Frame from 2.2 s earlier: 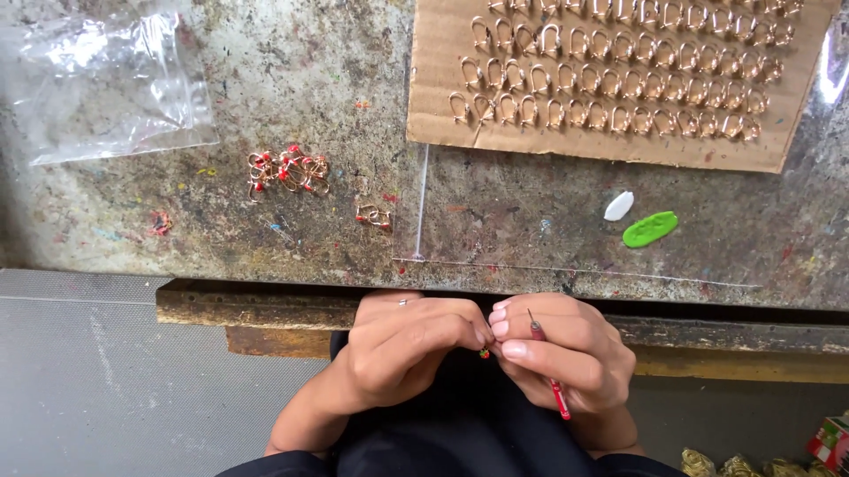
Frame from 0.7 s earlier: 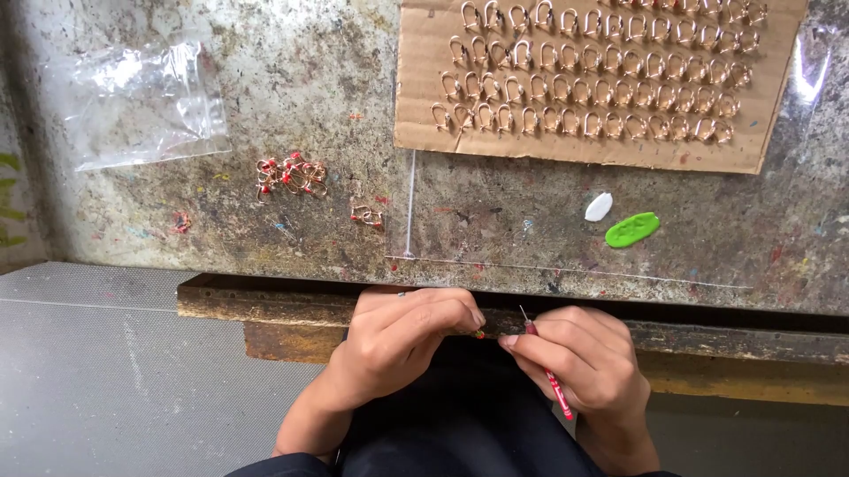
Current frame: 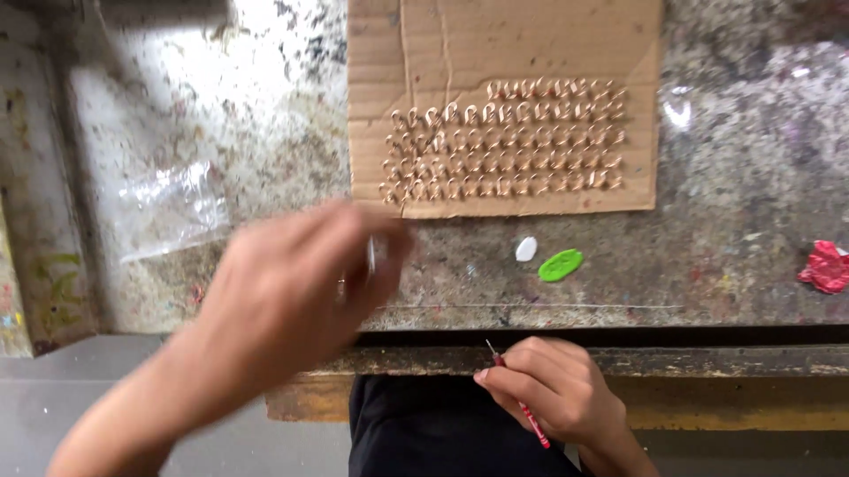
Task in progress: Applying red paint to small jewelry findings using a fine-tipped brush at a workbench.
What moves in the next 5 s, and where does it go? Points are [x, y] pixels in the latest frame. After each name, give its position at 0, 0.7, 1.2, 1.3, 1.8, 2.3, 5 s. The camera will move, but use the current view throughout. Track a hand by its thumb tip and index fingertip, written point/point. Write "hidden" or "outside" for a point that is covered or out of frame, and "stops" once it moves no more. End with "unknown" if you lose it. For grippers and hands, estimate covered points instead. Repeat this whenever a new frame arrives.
gold earring clip with red bead: [455, 231] [473, 92] stops
gold earring clip with red bead: [335, 273] [335, 273] [335, 273] [335, 273] [335, 273] [335, 273] [383, 385]
left hand: [395, 246]/[402, 247] [466, 75]/[474, 78] [471, 68]/[479, 79] [462, 60]/[474, 83] [468, 49]/[475, 83] [472, 28]/[459, 68] [389, 377]/[384, 384]
right hand: [483, 374]/[487, 377] [485, 370]/[494, 367] [482, 367]/[494, 367] [483, 367]/[494, 368] [484, 367]/[496, 368] [487, 374]/[496, 373] outside

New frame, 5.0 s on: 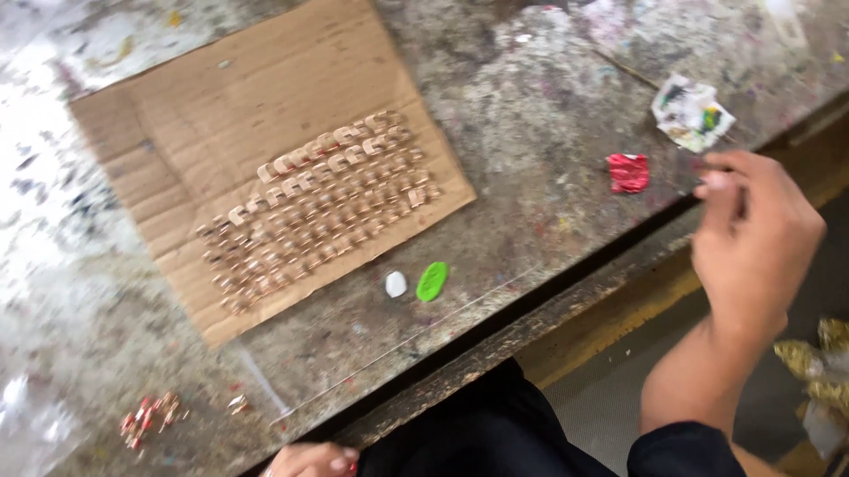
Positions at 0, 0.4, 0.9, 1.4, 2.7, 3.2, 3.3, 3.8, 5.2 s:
red fine-tipped brush: hidden [567, 348] [510, 307] [506, 305] [414, 420] [409, 417] stops
gold earring clip with red bead: [353, 468] [363, 465] [357, 449] [362, 447] [366, 416] [361, 418] [360, 418] [359, 419] [362, 425]
left hand: [348, 461]/[347, 471] [355, 462]/[359, 473] [349, 443]/[349, 445] [356, 440]/[351, 444] [334, 421]/[336, 424] [331, 421]/[334, 422] [329, 420]/[333, 421] [325, 421]/[330, 420] [336, 425]/[333, 424]
right hand: [730, 174]/[712, 165] [531, 337]/[534, 316] [475, 291]/[489, 294] [474, 290]/[488, 293] [375, 433]/[383, 422] [368, 425]/[376, 419] [369, 427]/[376, 418] [369, 422]/[376, 417] [371, 432]/[382, 420]

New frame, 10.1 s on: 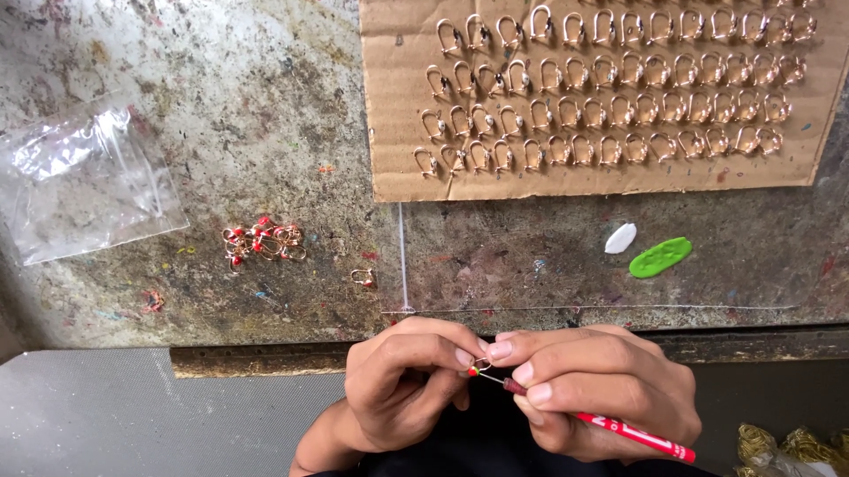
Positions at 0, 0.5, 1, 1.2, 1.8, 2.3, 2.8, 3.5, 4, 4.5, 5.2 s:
red fine-tipped brush: [588, 417] [588, 417] [588, 418] [597, 419] [606, 421] [609, 440] [573, 432] [554, 423] stops
gold earring clip with red bead: [479, 367] [479, 367] [479, 367] [479, 366] [478, 382] [473, 390] [458, 371] [452, 366] stops
left hand: [463, 358]/[464, 362] [464, 356]/[463, 362] [466, 359]/[465, 360] [467, 362]/[463, 359] [479, 375]/[467, 381] [457, 381]/[460, 386] [441, 359]/[447, 359] [438, 353]/[442, 356] stops
right hand: [523, 404]/[540, 398] [525, 405]/[541, 397] [522, 402]/[540, 398] [535, 413]/[548, 397] [551, 403]/[549, 392] [544, 420]/[552, 408] [508, 410]/[509, 398] [491, 398]/[494, 394] stops

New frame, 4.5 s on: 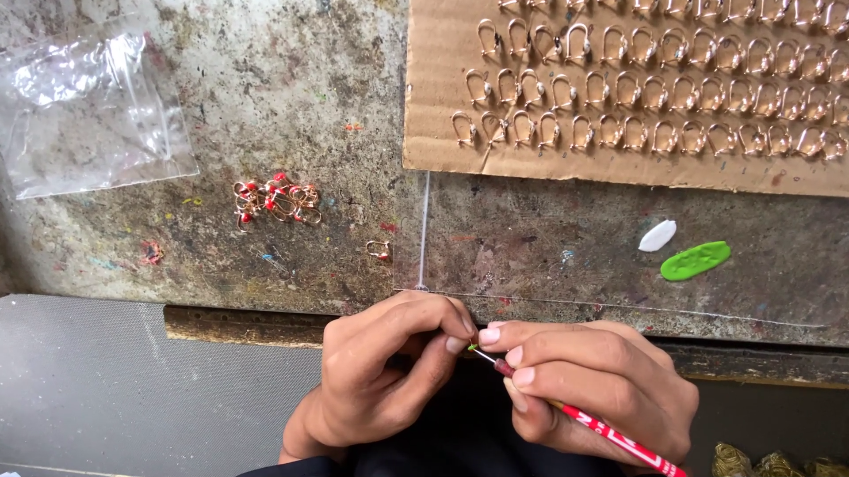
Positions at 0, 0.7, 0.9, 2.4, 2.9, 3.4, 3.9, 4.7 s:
red fine-tipped brush: [580, 416] [577, 415] [576, 413] [577, 421] [613, 427] [617, 425] [617, 429] [614, 437]
gold earring clip with red bead: [474, 346] [472, 346] [472, 345] [472, 346] [474, 352] [479, 355] [471, 365] [478, 372]
left hand: [456, 333]/[459, 333] [456, 330]/[459, 335] [456, 330]/[459, 333] [456, 334]/[458, 332] [460, 337]/[464, 340] [456, 341]/[460, 344] [454, 362]/[451, 361] [471, 363]/[469, 361]
right hand: [509, 384]/[518, 378] [508, 388]/[518, 379] [509, 382]/[521, 377] [513, 400]/[520, 386] [550, 402]/[554, 386] [555, 381]/[567, 387] [553, 385]/[571, 389] [543, 397]/[568, 405]

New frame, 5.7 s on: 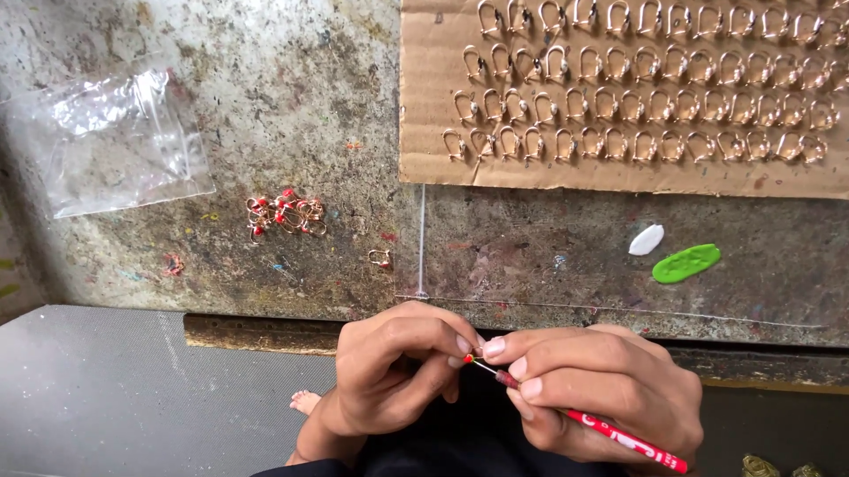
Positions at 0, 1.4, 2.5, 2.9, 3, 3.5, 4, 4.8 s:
red fine-tipped brush: [578, 416] [574, 420] [578, 417] [579, 417] [582, 419] [560, 411] [546, 428] [593, 452]
gold earring clip with red bead: [472, 355] [470, 355] [470, 356] [471, 357] [473, 358] [477, 384] [481, 408] [477, 414]
left hand: [457, 348]/[459, 350] [457, 347]/[454, 349] [456, 347]/[456, 351] [457, 347]/[457, 353] [457, 348]/[457, 354] [464, 377]/[466, 377] [470, 390]/[459, 373] [471, 398]/[464, 400]
right hand: [510, 385]/[525, 389] [509, 397]/[523, 394] [513, 399]/[526, 390] [512, 392]/[528, 391] [523, 403]/[534, 394] [502, 372]/[492, 371] [505, 384]/[482, 392] [602, 394]/[579, 393]

